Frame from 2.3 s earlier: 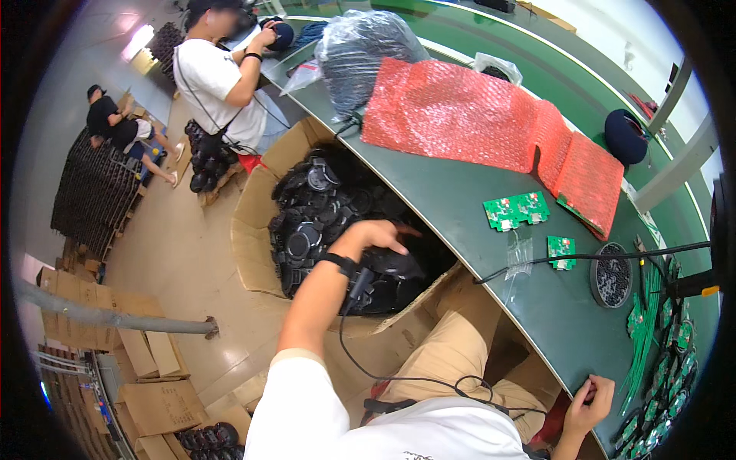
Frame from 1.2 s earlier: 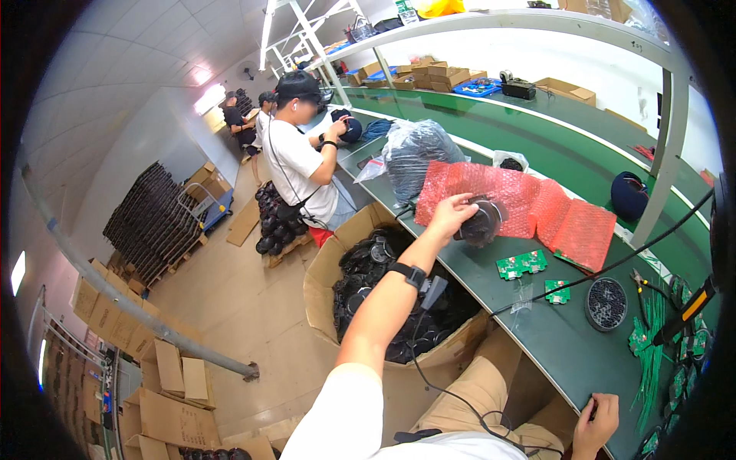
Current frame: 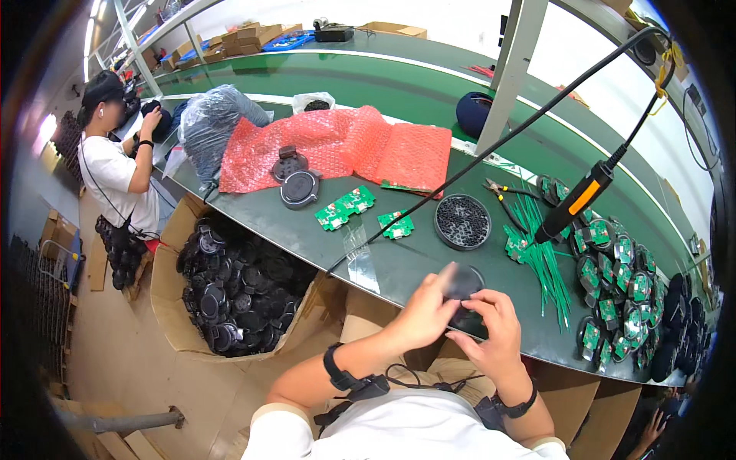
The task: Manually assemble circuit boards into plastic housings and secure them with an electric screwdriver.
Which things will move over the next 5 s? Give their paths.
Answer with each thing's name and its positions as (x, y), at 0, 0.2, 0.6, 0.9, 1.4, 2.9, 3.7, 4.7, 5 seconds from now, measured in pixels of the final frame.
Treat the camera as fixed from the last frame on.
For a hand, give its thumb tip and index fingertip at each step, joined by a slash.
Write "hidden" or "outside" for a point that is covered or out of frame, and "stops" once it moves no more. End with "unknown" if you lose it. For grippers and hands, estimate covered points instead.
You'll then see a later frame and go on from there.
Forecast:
round black plastic housing: (462, 290) (475, 294) (473, 295) (472, 295) (478, 282) (473, 312) (472, 317) stops
green circuit board: (396, 225) (396, 225) (401, 223) (404, 220) (479, 304) stops
left hand: (447, 300)/(446, 261) (433, 291)/(435, 270) (398, 243)/(399, 217) (400, 240)/(396, 211) (464, 323)/(484, 279) (463, 315)/(474, 295) (460, 317)/(475, 298) (462, 318)/(477, 305) (469, 319)/(477, 303)
right hand: (460, 329)/(470, 307) (463, 327)/(469, 308) (464, 333)/(468, 310) (465, 332)/(471, 311) (486, 305)/(489, 285) (482, 318)/(483, 300) (481, 325)/(480, 300) (486, 329)/(481, 308) (485, 328)/(482, 306)

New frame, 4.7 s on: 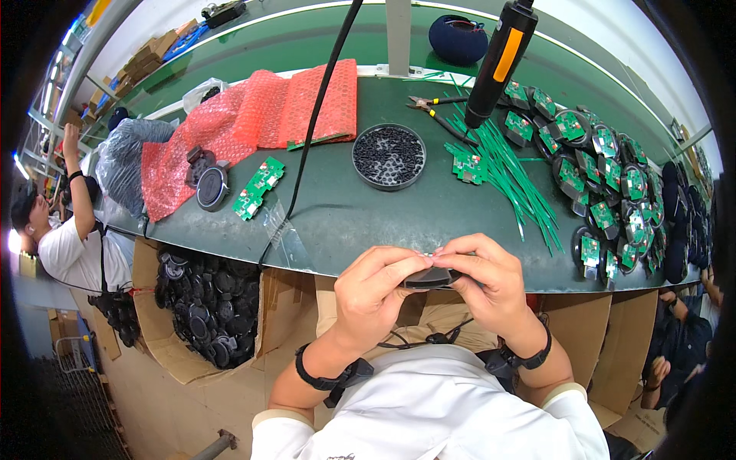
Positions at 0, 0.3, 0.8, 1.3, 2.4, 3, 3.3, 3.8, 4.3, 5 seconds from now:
left hand: (416, 275)/(426, 257) (425, 274)/(425, 254) (417, 278)/(425, 260) (414, 280)/(423, 261) (422, 283)/(420, 260) (423, 293)/(415, 264) (423, 291)/(415, 264) (431, 289)/(422, 264) stops
right hand: (452, 279)/(434, 258) (451, 276)/(435, 255) (447, 280)/(436, 265) (446, 272)/(436, 266) (439, 283)/(443, 266) (440, 284)/(442, 268) (439, 284)/(444, 269) (440, 282)/(445, 269) (437, 284)/(440, 269) (435, 281)/(438, 264)

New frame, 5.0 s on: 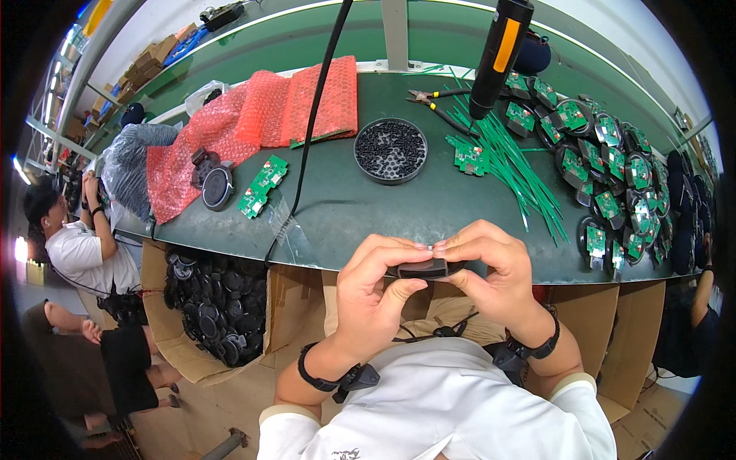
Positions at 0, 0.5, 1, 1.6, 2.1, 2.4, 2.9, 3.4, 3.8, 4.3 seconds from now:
round black plastic housing: (423, 269) (426, 268) (432, 227) stops
green circuit board: (430, 248) (432, 244) (431, 234) stops
left hand: (429, 279)/(426, 253) (428, 273)/(427, 250) (431, 283)/(432, 253) (434, 287)/(428, 249) (435, 287)/(427, 251) (433, 290)/(427, 252) (437, 291)/(426, 255) (437, 289)/(426, 251) (442, 283)/(426, 247) (386, 162)/(379, 153)
right hand: (438, 274)/(441, 256) (444, 264)/(443, 248) (451, 273)/(445, 253) (449, 253)/(449, 231) (450, 248)/(454, 233) (450, 235)/(458, 225) (448, 237)/(457, 227) (451, 235)/(459, 224) (452, 232)/(459, 223) (473, 216)/(480, 212)

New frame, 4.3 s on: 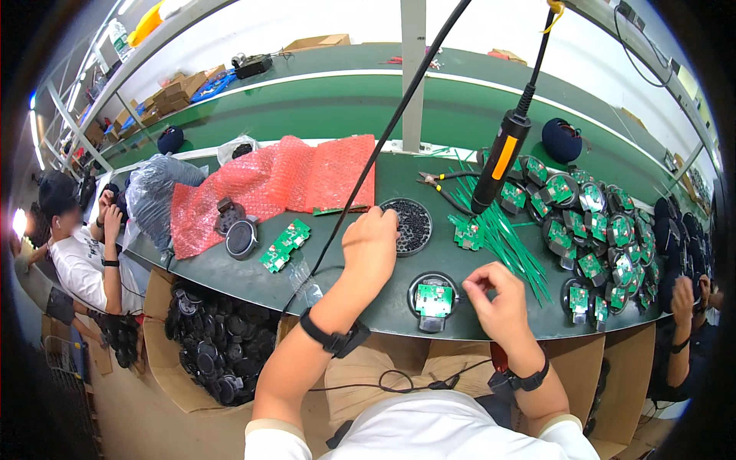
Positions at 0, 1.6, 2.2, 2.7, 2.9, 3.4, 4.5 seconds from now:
black and orange electric screwdriver: (501, 160) (515, 227) (503, 238) (507, 234) (496, 231) (484, 228) (461, 230)
left hand: (395, 235)/(390, 227) (424, 306)/(427, 293) (425, 308)/(425, 298) (433, 338)/(433, 305) stops
right hand: (468, 284)/(473, 280) (465, 231)/(466, 201) (453, 243)/(455, 223) (459, 234)/(462, 215) (447, 234)/(451, 213) (437, 233)/(443, 214) (416, 250)/(422, 231)

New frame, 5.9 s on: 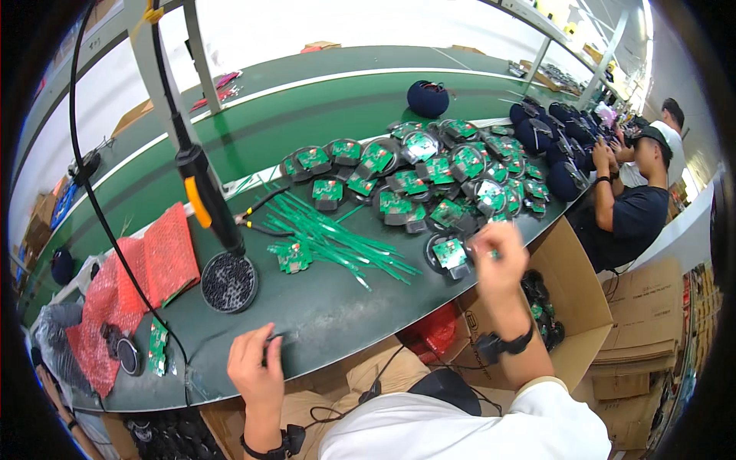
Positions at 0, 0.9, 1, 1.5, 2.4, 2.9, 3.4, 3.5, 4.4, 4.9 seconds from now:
round black plastic housing: (129, 355) (129, 355) (129, 355) (126, 357) (240, 367) (272, 346) (280, 347) (274, 350) (283, 342) (280, 350)
green circuit board: (292, 255) (292, 255) (292, 255) (293, 249) (296, 326) (325, 308) (306, 335) (304, 343) (286, 343) (272, 345)
left hand: (281, 340)/(272, 324) (288, 335)/(285, 324) (288, 334)/(284, 322) (145, 355)/(126, 346) (225, 369)/(228, 355) (271, 337)/(252, 319) (306, 358)/(284, 333) (299, 354)/(277, 331) (313, 375)/(277, 339) (298, 367)/(273, 342)
right hand: (474, 241)/(483, 241) (522, 184)/(523, 179) (435, 242)/(430, 232) (298, 302)/(281, 267) (318, 336)/(302, 321) (335, 301)/(322, 287) (316, 332)/(313, 317) (313, 337)/(311, 329) (304, 330)/(293, 317) (312, 348)/(286, 337)

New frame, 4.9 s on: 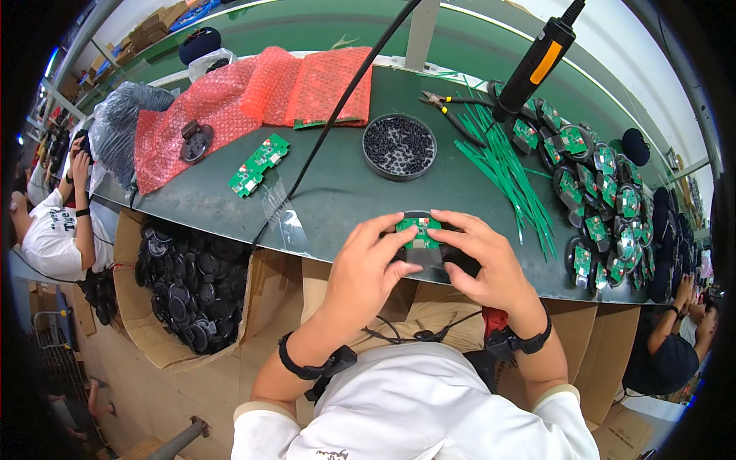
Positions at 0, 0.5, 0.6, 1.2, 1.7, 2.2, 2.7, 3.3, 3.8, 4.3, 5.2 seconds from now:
green circuit board: (419, 233) (426, 228) (427, 229) (430, 232) (434, 233) (433, 235) (435, 233) (433, 233) (426, 245) (425, 245) (430, 241)
left hand: (415, 271)/(412, 231) (420, 253)/(416, 225) (417, 252)/(416, 224) (417, 257)/(419, 229) (419, 262)/(420, 227) (418, 259)/(419, 223) (419, 260)/(420, 227) (419, 259)/(420, 234) (424, 293)/(419, 255) (428, 294)/(419, 257) (428, 301)/(416, 263)
right hand: (442, 260)/(432, 234) (438, 248)/(433, 227) (439, 249)/(433, 228) (437, 255)/(431, 233) (433, 257)/(432, 233) (428, 259)/(440, 233) (433, 256)/(435, 235) (438, 255)/(436, 235) (442, 277)/(440, 253) (443, 285)/(436, 259) (438, 244)/(447, 239)

